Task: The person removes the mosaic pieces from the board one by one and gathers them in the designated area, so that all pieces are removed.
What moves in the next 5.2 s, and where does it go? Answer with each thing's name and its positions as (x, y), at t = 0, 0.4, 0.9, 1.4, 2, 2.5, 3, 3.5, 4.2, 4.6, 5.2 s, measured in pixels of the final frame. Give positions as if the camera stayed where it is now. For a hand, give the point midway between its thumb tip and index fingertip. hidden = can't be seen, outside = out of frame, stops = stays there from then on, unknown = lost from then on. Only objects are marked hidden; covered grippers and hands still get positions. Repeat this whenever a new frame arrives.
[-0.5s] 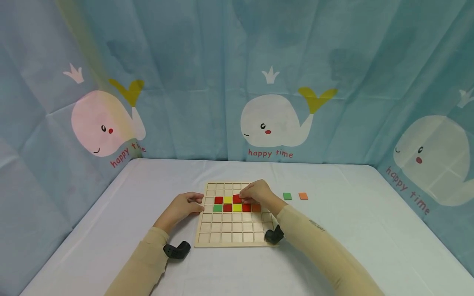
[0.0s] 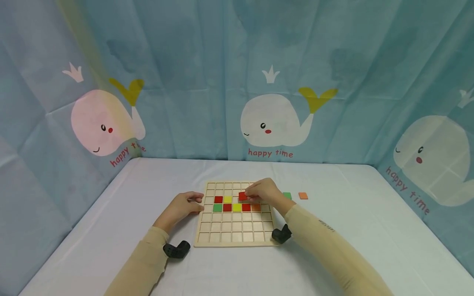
red square mosaic tile: (243, 197) (251, 196) (262, 196) (271, 194) (279, 194) (286, 192) (294, 191) (302, 190) (312, 191) (316, 193) (318, 195)
right hand: (240, 194) (248, 194) (260, 193) (269, 191) (278, 191) (285, 190) (293, 188) (302, 187) (311, 189) (317, 191) (320, 193)

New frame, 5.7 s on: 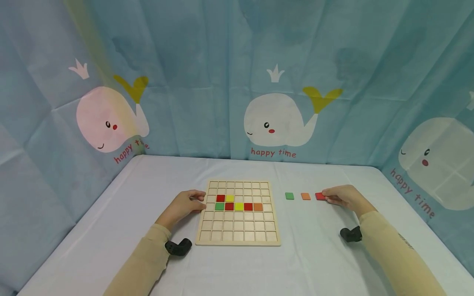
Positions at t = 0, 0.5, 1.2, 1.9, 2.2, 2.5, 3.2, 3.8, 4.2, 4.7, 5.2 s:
right hand: (321, 195) (321, 195) (296, 185) (264, 186) (253, 188) (246, 190) (232, 194) (228, 196) stops

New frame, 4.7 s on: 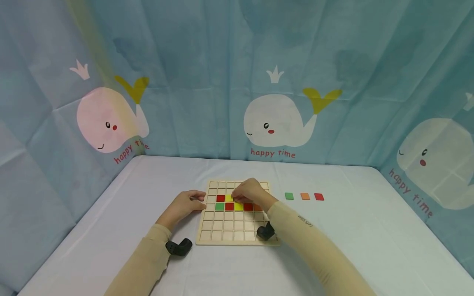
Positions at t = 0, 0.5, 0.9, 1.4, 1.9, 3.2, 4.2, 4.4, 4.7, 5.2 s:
yellow square mosaic tile: (230, 198) (230, 197) (232, 197) (244, 194) (259, 192) (290, 190) (310, 189) (315, 189) (322, 189) (328, 191)
right hand: (227, 196) (225, 195) (228, 193) (241, 190) (257, 188) (288, 188) (309, 187) (315, 186) (323, 187) (329, 189)

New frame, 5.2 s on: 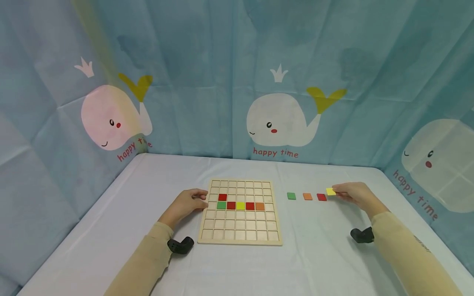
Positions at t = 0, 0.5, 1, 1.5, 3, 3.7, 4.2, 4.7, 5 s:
right hand: (332, 189) (336, 192) (337, 194) (337, 196) (279, 183) (252, 188) (237, 192) (228, 194) (225, 194)

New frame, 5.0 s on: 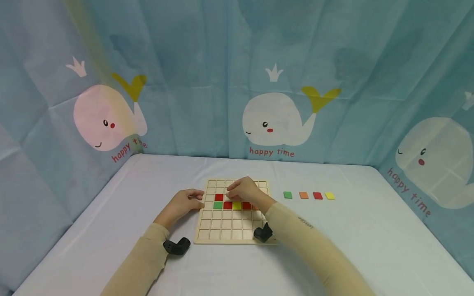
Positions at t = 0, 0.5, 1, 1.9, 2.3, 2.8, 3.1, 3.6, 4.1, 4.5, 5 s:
red square mosaic tile: (218, 197) (218, 197) (219, 197) (218, 196) (222, 194) (235, 189) (241, 188) (253, 190) (266, 189) (276, 187) (287, 187)
right hand: (221, 194) (217, 196) (215, 197) (214, 194) (219, 191) (232, 187) (239, 186) (252, 187) (264, 186) (274, 185) (287, 186)

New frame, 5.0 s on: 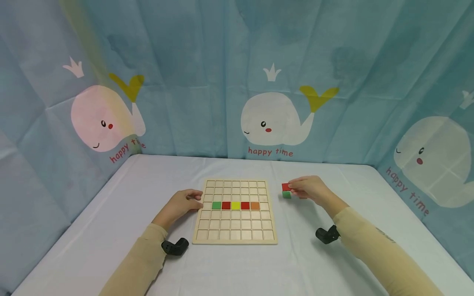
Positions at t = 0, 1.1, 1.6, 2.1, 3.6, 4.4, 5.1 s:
red square mosaic tile: (286, 187) (311, 188) (320, 190) (332, 192) (341, 195) (340, 195) hidden
right hand: (285, 186) (310, 186) (319, 187) (333, 189) (344, 193) (346, 186) (302, 189)

